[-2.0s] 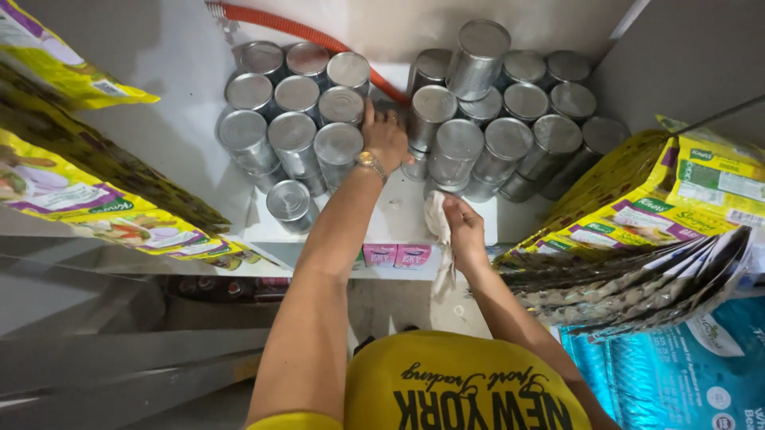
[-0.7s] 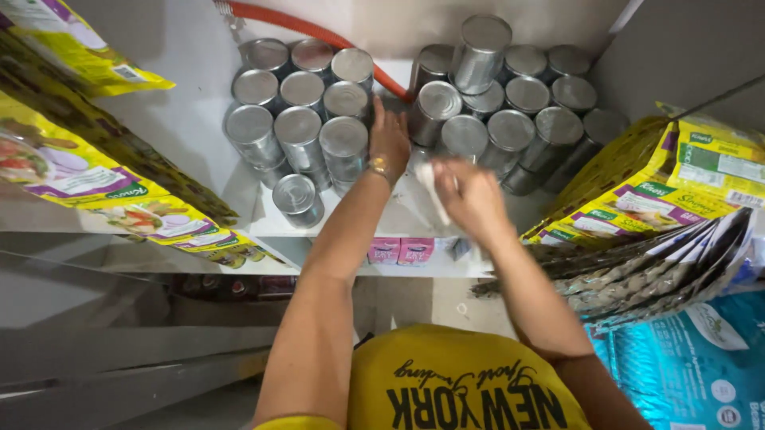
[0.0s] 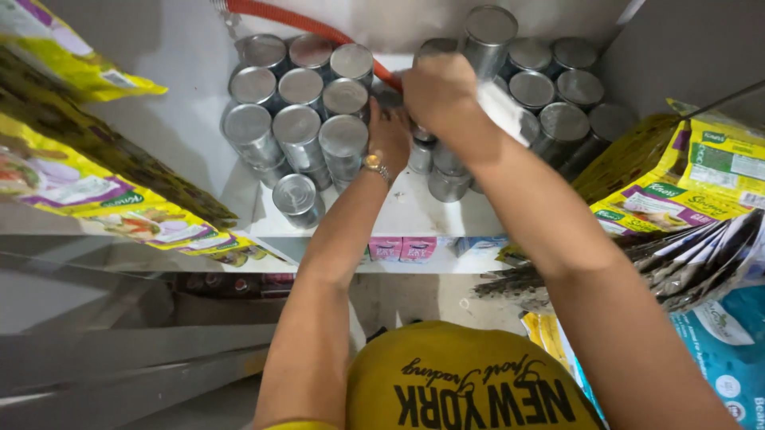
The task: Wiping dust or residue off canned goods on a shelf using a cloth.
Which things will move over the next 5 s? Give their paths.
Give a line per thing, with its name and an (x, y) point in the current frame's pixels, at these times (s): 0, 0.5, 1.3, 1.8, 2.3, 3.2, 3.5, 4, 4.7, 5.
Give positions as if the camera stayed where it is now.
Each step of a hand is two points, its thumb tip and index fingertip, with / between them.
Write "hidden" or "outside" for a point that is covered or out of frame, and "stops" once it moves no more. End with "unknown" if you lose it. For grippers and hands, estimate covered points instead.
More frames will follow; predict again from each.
white cloth: (502, 110) (446, 116) (442, 117) (413, 147) (397, 198) (389, 189) (395, 228) (406, 301) (446, 320) (434, 316)
silver tin can: (387, 98) (392, 108) (387, 132) (404, 185) (387, 208) (385, 219) (387, 211) (396, 211) stops
left hand: (401, 132)/(399, 108) (407, 135)/(401, 116) (399, 189)/(406, 155) (423, 209)/(375, 163) (410, 226)/(372, 188) (411, 232)/(381, 194) (415, 234)/(383, 194) (392, 250)/(366, 215) (345, 335)/(311, 300) (343, 337)/(307, 302)
right hand: (413, 89)/(416, 89) (431, 116)/(434, 98) (422, 122)/(408, 88) (393, 130)/(410, 120) (397, 203)/(393, 186) (390, 216)/(384, 210) (397, 192)/(400, 189) (407, 306)/(401, 293) (424, 305)/(427, 253) (412, 297)/(406, 246)

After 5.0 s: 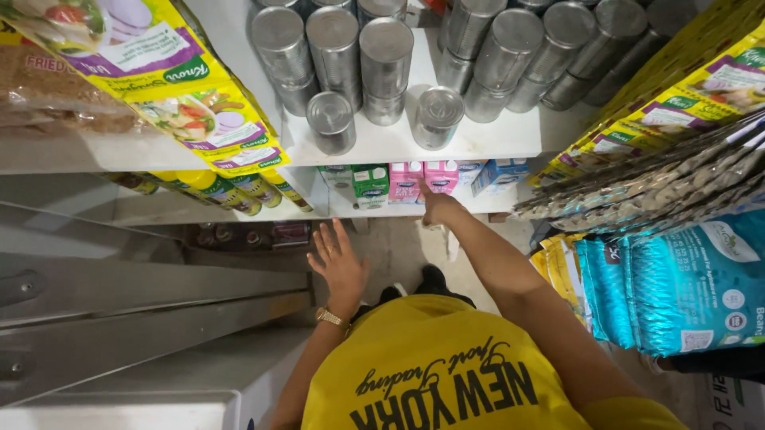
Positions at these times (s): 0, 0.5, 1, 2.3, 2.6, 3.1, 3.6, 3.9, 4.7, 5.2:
white cloth: (451, 241) (447, 225) (458, 115) (412, 87) (448, 98) (477, 138) (487, 150) (476, 188) (488, 169) (497, 201)
silver tin can: (438, 117) (438, 117) (438, 117) (417, 108) (420, 105) (452, 128) (460, 129) (443, 126) (463, 4) outside
left hand: (367, 256)/(333, 220) (368, 241)/(330, 200) (433, 161)/(397, 116) (438, 138)/(404, 94) (437, 138)/(402, 95) (454, 148)/(434, 110) (464, 146)/(455, 124) (454, 140)/(423, 109) (467, 55)/outside outside
right hand: (429, 224)/(423, 173) (430, 198)/(429, 188) (457, 119)/(462, 90) (423, 91)/(412, 79) (455, 106)/(444, 96) (476, 100)/(470, 80) (487, 114)/(465, 111) (477, 141)/(458, 145) (477, 136)/(460, 127) (498, 180)/(487, 171)

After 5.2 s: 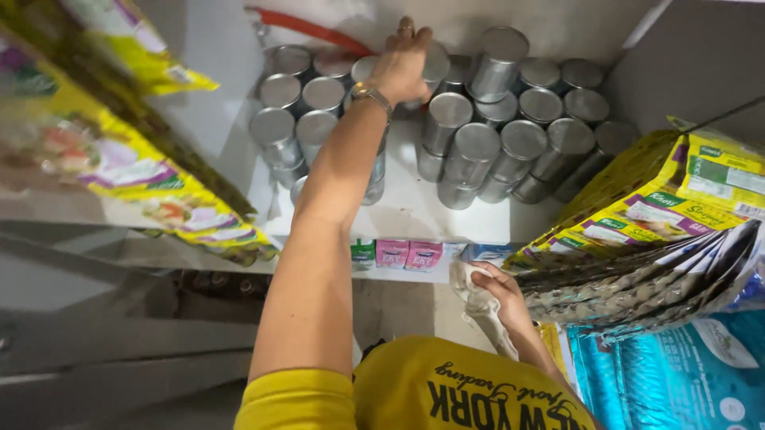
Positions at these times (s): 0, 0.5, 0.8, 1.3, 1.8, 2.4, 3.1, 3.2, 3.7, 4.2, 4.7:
white cloth: (478, 299) (487, 295) (454, 261) (402, 146) (406, 131) (406, 177) (410, 190) (403, 207) (398, 205) hidden hidden
silver tin can: (428, 69) (423, 97) (418, 92) (423, 76) (421, 85) (424, 105) (412, 114) (411, 116) (401, 124) stops
silver tin can: (299, 193) (299, 193) (299, 193) (299, 193) (299, 193) (299, 193) (299, 193) (299, 193) (308, 205) (336, 232) (354, 164)
left hand: (423, 88)/(429, 21) (404, 125)/(414, 99) (412, 93)/(413, 69) (415, 90)/(427, 44) (413, 94)/(418, 61) (408, 112)/(418, 95) (413, 108)/(406, 94) (417, 107)/(415, 88) (333, 217)/(280, 195) (358, 244)/(299, 210) (385, 193)/(330, 127)
right hand: (479, 278)/(470, 267) (489, 273)/(478, 265) (457, 269)/(460, 244) (402, 170)/(401, 148) (386, 165)/(389, 148) (412, 209)/(405, 185) (416, 213)/(407, 193) (416, 231)/(402, 214) (408, 228)/(395, 210) (348, 252)/(342, 228) (338, 270)/(320, 270)

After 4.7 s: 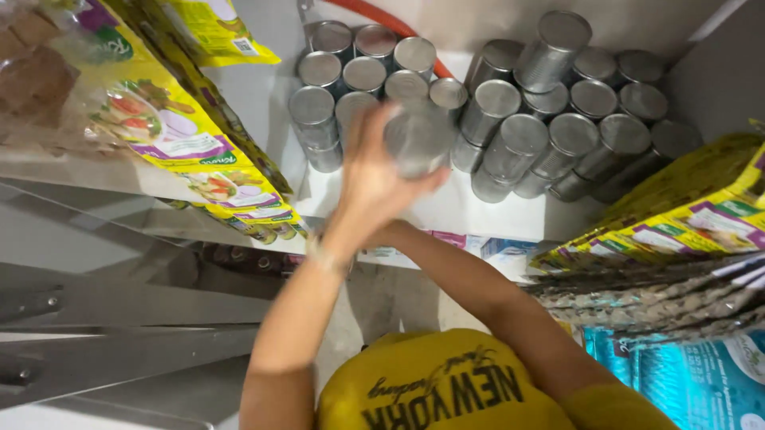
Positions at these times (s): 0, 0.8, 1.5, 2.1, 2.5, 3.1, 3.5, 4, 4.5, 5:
white cloth: hidden (481, 279) (493, 274) (504, 267) (522, 281) (523, 226) (496, 236) (499, 237) (511, 250) (476, 292)
silver tin can: (417, 141) (471, 49) (467, 60) (460, 62) stops
silver tin can: (552, 50) (552, 50) (552, 50) (552, 50) (572, 41) (503, 226) (484, 234) (464, 222) (485, 248) (476, 237)
left hand: (445, 173)/(397, 101) (470, 71)/(468, 24) (461, 86)/(460, 39) (531, 76)/(531, 9) (563, 80)/(541, 15) (500, 249)/(494, 192) (473, 258)/(475, 204) (475, 243)/(441, 197) (488, 251)/(473, 216) (473, 243)/(443, 200)
right hand: (371, 250)/(353, 248) (510, 295)/(485, 281) (517, 290)/(495, 274) (522, 284)/(508, 268) (532, 292)/(523, 283) (521, 241)/(520, 224) (485, 256)/(483, 247) (527, 247)/(529, 221) (509, 244)/(512, 222) (497, 259)/(487, 245)

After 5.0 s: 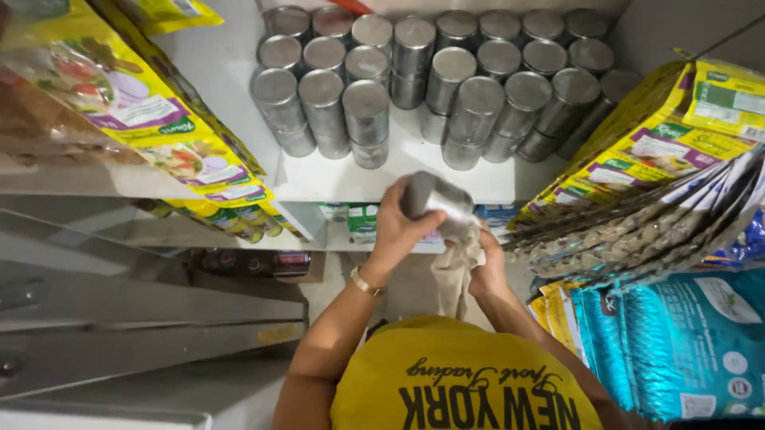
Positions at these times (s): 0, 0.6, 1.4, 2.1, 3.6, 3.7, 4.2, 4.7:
white cloth: (455, 265) (476, 274) (472, 270) (478, 263) (475, 181) (447, 190) (446, 224) (464, 224)
silver tin can: (438, 203) (424, 134) (393, 103) (401, 112) stops
silver tin can: (449, 78) (449, 78) (449, 78) (449, 78) (432, 197) (432, 202) (424, 203) (422, 208)
left hand: (441, 213)/(409, 177) (422, 145)/(424, 114) (413, 111)/(406, 108) (420, 60)/(424, 30) (450, 223)/(430, 167) (451, 226)/(429, 169) (431, 233)/(405, 158) (432, 241)/(400, 163)
right hand: (471, 230)/(461, 218) (483, 252)/(468, 238) (482, 253)/(469, 239) (488, 248)/(475, 237) (465, 185)/(470, 160) (438, 195)/(435, 176) (438, 232)/(429, 221) (466, 230)/(448, 219)

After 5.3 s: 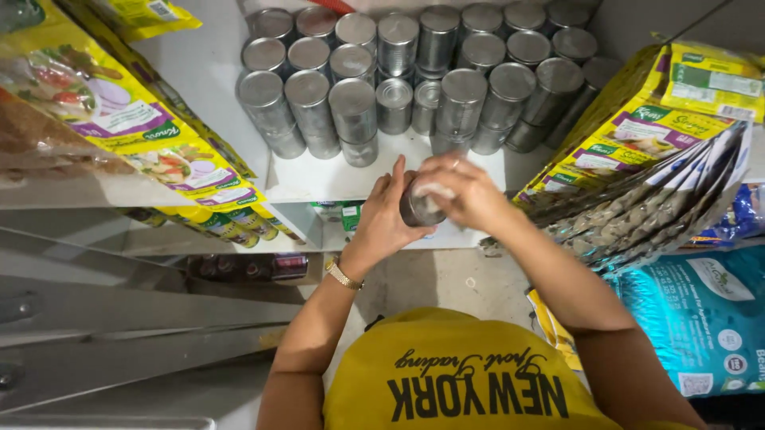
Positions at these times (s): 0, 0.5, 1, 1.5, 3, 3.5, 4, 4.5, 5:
white cloth: (433, 193) (448, 202) (461, 223) (455, 254) (493, 258) (489, 256) (493, 256) (506, 255) (491, 188)
silver tin can: (422, 203) (417, 187) (431, 198) (427, 183) (396, 66) (395, 73) stops
silver tin can: (460, 102) (460, 102) (460, 102) (460, 102) (460, 102) (460, 102) (460, 102) (466, 95) (455, 192)
left hand: (430, 232)/(400, 157) (431, 206)/(395, 166) (444, 206)/(408, 163) (431, 190)/(389, 153) (398, 84)/(390, 45) (423, 146)/(397, 124) (419, 139)/(395, 116) (489, 117)/(446, 78) (465, 216)/(445, 166)
right hand: (431, 197)/(420, 188) (439, 208)/(445, 178) (463, 192)/(461, 169) (462, 210)/(449, 200) (493, 233)/(484, 225) (491, 234)/(480, 225) (495, 233)/(484, 224) (532, 221)/(503, 213) (478, 183)/(487, 161)

